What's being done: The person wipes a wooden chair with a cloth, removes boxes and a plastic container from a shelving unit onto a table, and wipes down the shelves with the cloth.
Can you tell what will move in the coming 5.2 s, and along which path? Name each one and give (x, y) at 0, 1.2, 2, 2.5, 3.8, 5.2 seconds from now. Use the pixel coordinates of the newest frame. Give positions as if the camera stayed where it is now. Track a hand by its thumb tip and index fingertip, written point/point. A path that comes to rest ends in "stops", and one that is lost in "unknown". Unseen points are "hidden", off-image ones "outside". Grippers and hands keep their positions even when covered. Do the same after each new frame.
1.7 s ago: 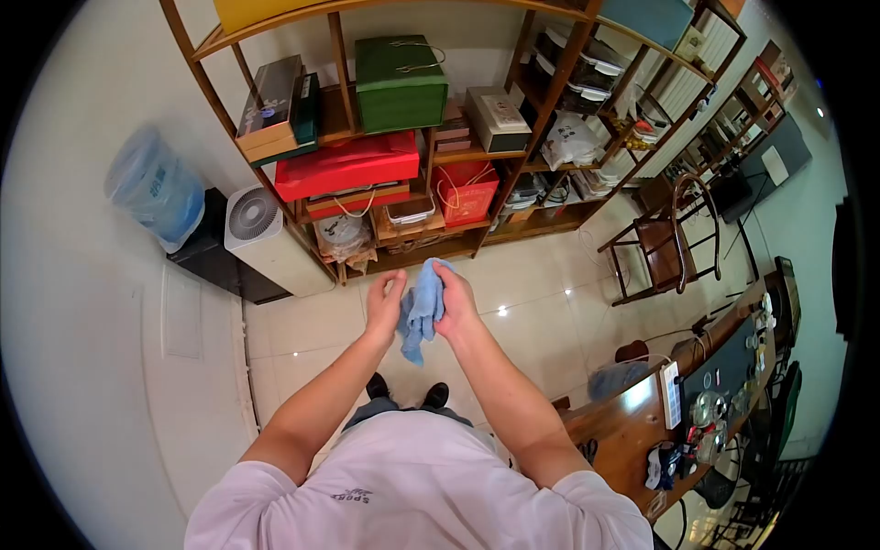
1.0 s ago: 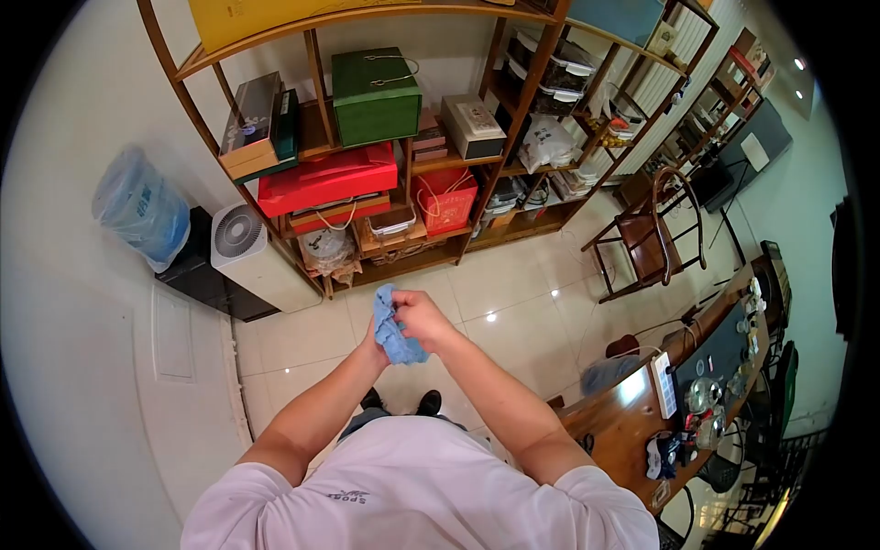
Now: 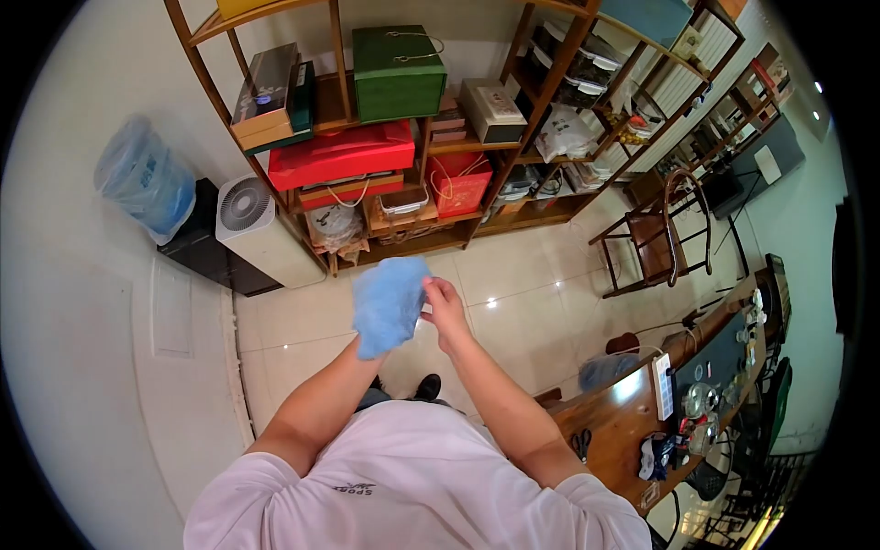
blue cleaning cloth: (389, 302) (447, 314) (456, 310) (468, 322) (460, 293) (399, 251)
left hand: (428, 283)/(424, 282) (438, 287)/(439, 274) (440, 291)/(449, 281) (467, 304)/(456, 282) (422, 356)/(422, 350) (398, 236)/(405, 238)
right hand: (422, 277)/(428, 276) (440, 270)/(423, 273) (449, 277)/(425, 267) (466, 289)/(445, 279) (468, 276)/(455, 271) (424, 229)/(429, 224)

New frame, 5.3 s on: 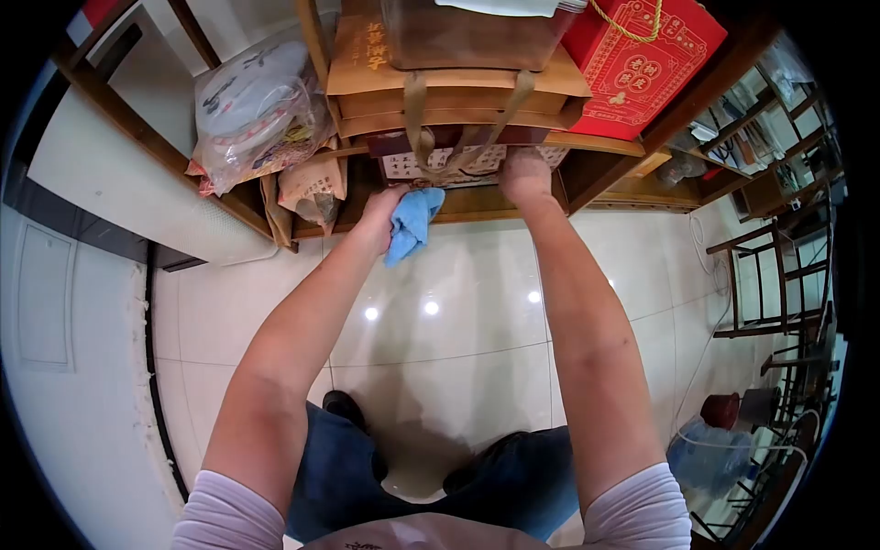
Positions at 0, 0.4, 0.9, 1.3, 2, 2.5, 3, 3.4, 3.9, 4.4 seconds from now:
blue cleaning cloth: (411, 221) (393, 222) (388, 232) (390, 280) (409, 195) (401, 187) (485, 236) (674, 198) hidden hidden
patterned paper gift bag: (470, 162) (476, 178) (489, 186) (496, 209) (480, 167) (474, 161) (501, 168) hidden hidden hidden
left hand: (407, 180)/(421, 187) (384, 179)/(395, 189) (378, 177)/(365, 186) (378, 233)/(376, 241) (382, 143)/(382, 155) (385, 134)/(384, 143) (470, 213)/(483, 214) (668, 193)/(617, 154) unknown
right hand: (500, 159)/(511, 152) (509, 193)/(510, 191) (518, 219)/(517, 216) (525, 236)/(524, 230) (519, 165)/(516, 154) (508, 163)/(513, 147) (472, 244)/(486, 213) (708, 187)/(675, 175) unknown

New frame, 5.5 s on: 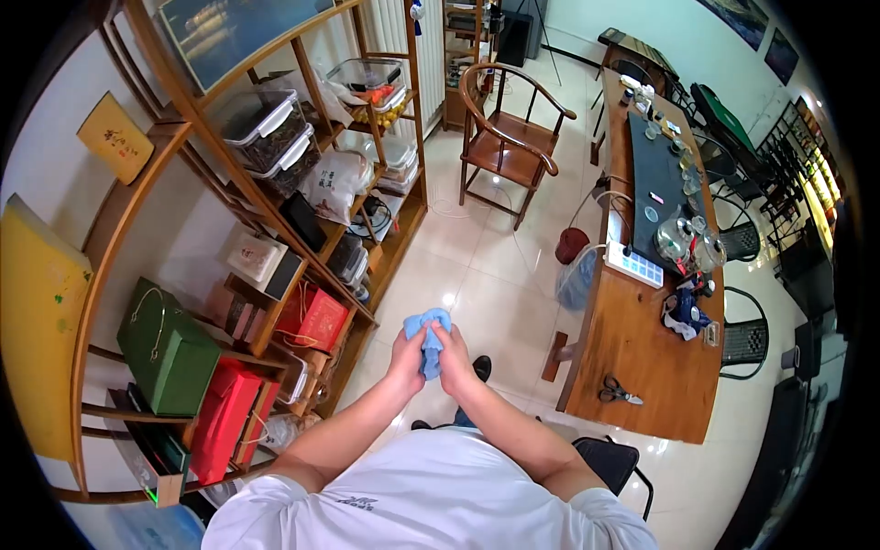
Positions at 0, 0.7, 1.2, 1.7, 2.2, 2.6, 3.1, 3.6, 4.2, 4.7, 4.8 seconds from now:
blue cleaning cloth: (429, 338) (462, 231) (486, 217) (516, 176) (502, 134) (472, 78) (463, 72) (467, 72) (497, 80) (505, 76) (505, 78)
wooden armchair with curved back: (512, 146) (512, 146) (512, 146) (512, 146) (512, 146) (512, 146) (511, 149) (515, 148) (546, 145) stops
left hand: (424, 322)/(428, 318) (454, 215)/(473, 225) (481, 195)/(496, 205) (513, 163)/(521, 170) (496, 118)/(505, 123) (473, 65)/(476, 70) (473, 71)/(464, 69) (475, 74)/(473, 72) (505, 78)/(502, 76) stops
right hand: (438, 318)/(431, 319) (463, 225)/(466, 228) (482, 214)/(490, 215) (517, 172)/(522, 171) (517, 130)/(513, 135) (539, 144)/(534, 154) (537, 144)/(531, 153) (542, 150)/(542, 151) (578, 154)/(579, 155) (577, 164)/(578, 165) (578, 168)/(578, 169)

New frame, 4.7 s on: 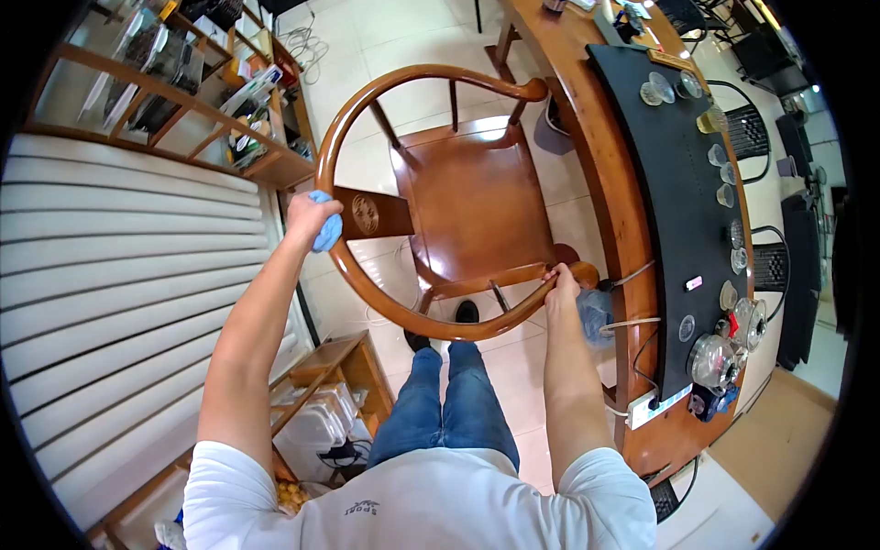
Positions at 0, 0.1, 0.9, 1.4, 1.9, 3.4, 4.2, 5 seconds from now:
blue cleaning cloth: (326, 224) (328, 223) (330, 233) (321, 236) (242, 130) hidden hidden hidden
left hand: (340, 199)/(324, 212) (340, 195)/(327, 209) (345, 215)/(333, 224) (321, 196)/(332, 202) (221, 113)/(244, 101) unknown
right hand: (555, 262)/(558, 267) (556, 260)/(559, 264) (558, 265)/(558, 271) (472, 241)/(477, 225) (232, 147)/(247, 116) unknown

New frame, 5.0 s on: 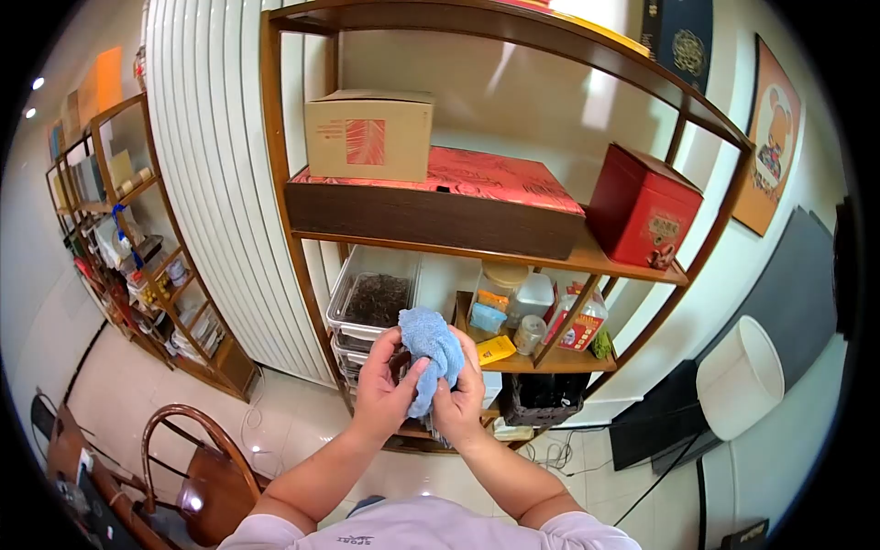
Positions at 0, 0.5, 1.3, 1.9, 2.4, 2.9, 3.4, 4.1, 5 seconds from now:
blue cleaning cloth: (430, 353) (434, 392) (503, 310) (328, 180) (298, 143) (350, 151) (413, 164) (527, 164) (502, 133)
left hand: (424, 358)/(413, 324) (432, 383)/(426, 362) (507, 319)/(497, 284) (332, 210)/(322, 191) (299, 172)/(291, 165) (353, 185)/(341, 175) (376, 138)/(294, 94) (416, 140)/(304, 84) (411, 146)/(291, 89)
right hand: (435, 371)/(434, 336) (432, 405)/(441, 379) (512, 329)/(508, 290) (350, 210)/(327, 172) (306, 163)/(291, 136) (368, 167)/(351, 134) (433, 160)/(410, 132) (544, 119)/(536, 92) (514, 89)/(506, 79)

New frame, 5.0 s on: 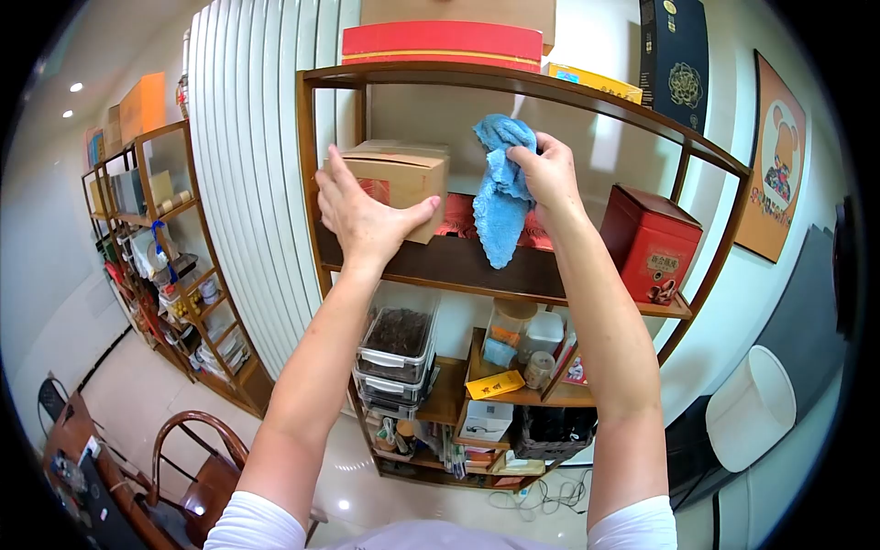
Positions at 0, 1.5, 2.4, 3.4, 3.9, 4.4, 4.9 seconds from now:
blue cleaning cloth: (503, 186) (483, 192) (481, 201) (518, 282) (390, 505) outside outside
cardboard box with red leaf print: (395, 186) (400, 185) (401, 184) (397, 224) (267, 524) outside outside
left hand: (426, 197)/(327, 146) (416, 194)/(334, 142) (420, 196)/(338, 146) (432, 311)/(285, 181) outside unknown
right hand: (512, 147)/(507, 136) (451, 165)/(461, 156) (450, 163)/(461, 160) (494, 226)/(498, 182) (337, 498)/(303, 435) outside outside

